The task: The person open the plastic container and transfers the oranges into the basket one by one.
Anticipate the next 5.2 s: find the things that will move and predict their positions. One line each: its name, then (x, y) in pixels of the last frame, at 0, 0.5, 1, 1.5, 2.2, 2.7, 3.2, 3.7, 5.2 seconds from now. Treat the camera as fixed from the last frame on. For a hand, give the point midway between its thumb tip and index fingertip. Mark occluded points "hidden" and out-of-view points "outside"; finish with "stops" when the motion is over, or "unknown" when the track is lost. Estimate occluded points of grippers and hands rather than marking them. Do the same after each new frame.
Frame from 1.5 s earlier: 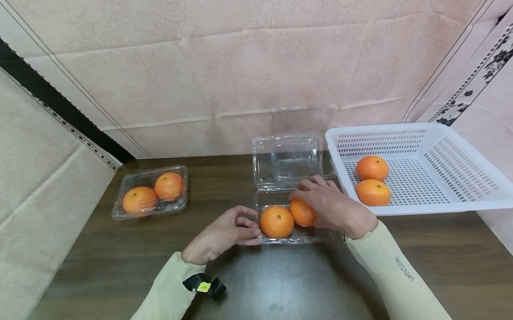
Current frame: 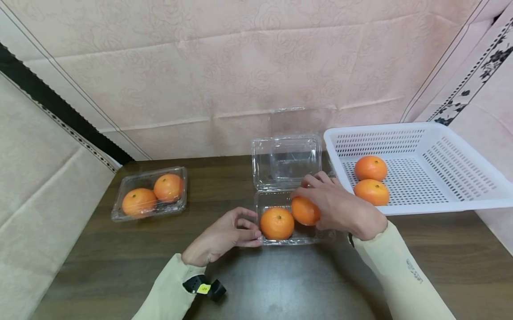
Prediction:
orange: (305, 211) (307, 209) (308, 208) (309, 207) (314, 205) (316, 204) (323, 200) (328, 197) (341, 189)
right hand: (303, 213) (304, 212) (306, 211) (306, 211) (312, 208) (314, 206) (320, 202) (324, 199) (337, 192)

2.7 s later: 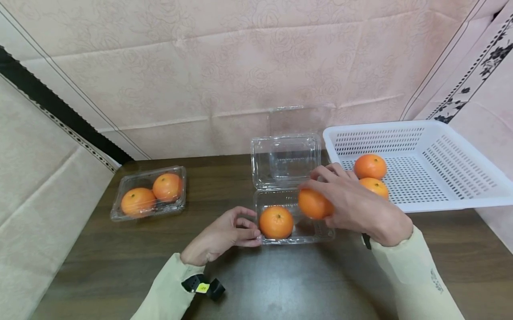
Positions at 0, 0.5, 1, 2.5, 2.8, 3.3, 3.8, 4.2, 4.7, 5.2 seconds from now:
orange: (315, 203) (322, 199) (327, 196) (340, 188) (344, 186) (350, 184) (355, 182) (360, 181) (365, 178) (369, 178)
right hand: (313, 205) (319, 201) (323, 198) (335, 190) (339, 189) (342, 188) (350, 184) (354, 184) (357, 183) (362, 183)

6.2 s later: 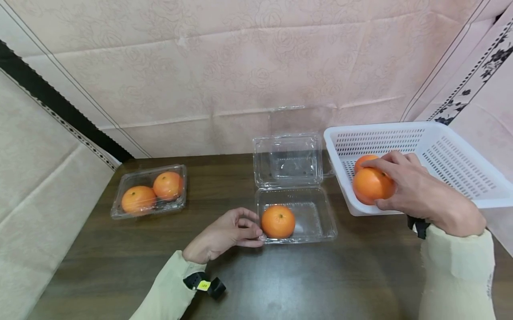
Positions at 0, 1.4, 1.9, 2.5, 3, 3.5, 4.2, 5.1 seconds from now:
right hand: (366, 185) (361, 186) (359, 186) (354, 186) (348, 183) (331, 183) (310, 196) (292, 212)

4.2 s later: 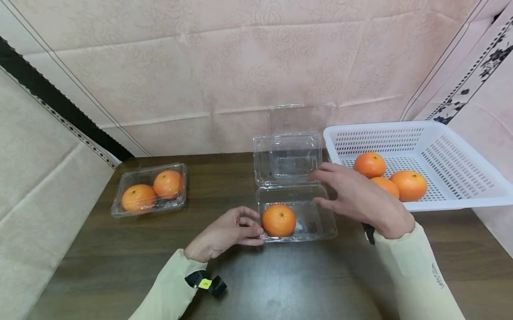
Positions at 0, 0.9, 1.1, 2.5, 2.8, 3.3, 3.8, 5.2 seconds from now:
orange: (279, 220) (279, 220) (279, 220) (279, 221) (279, 221) (280, 220) (282, 217) (296, 205)
right hand: (309, 195) (292, 210) (286, 215) (275, 224) (276, 224) (276, 223) (279, 220) (291, 207)

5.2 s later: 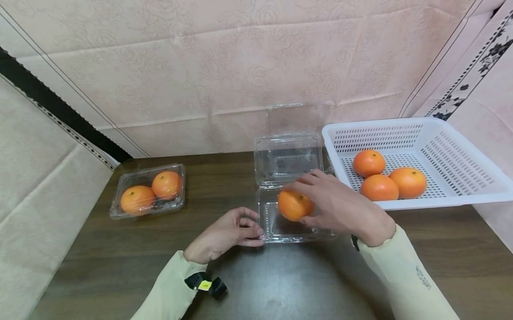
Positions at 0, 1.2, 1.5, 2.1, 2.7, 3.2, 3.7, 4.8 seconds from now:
orange: (295, 204) (305, 197) (310, 195) (316, 192) (323, 189) (331, 185) (338, 182) (357, 177)
right hand: (290, 206) (301, 200) (306, 197) (311, 194) (318, 192) (326, 186) (333, 185) (350, 178)

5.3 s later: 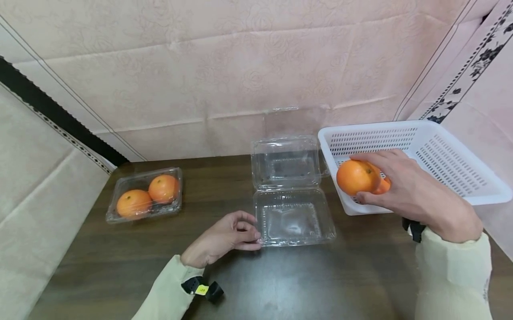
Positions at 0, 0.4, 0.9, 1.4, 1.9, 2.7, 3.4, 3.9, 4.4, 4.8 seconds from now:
orange: (358, 178) (360, 177) (363, 178) (365, 180) (364, 184) (361, 190) stops
clear plastic clamshell container: (288, 189) (290, 191) (290, 191) (290, 190) (290, 190) (289, 190) (288, 190) (286, 191) (282, 190) (277, 189)
left hand: (256, 230) (257, 230) (257, 231) (257, 230) (257, 231) (258, 230) (253, 227) (250, 225) (244, 223) (237, 221)
right hand: (350, 179) (352, 178) (355, 179) (356, 183) (358, 185) (359, 187) (343, 182) (322, 183) (308, 185) (301, 187)

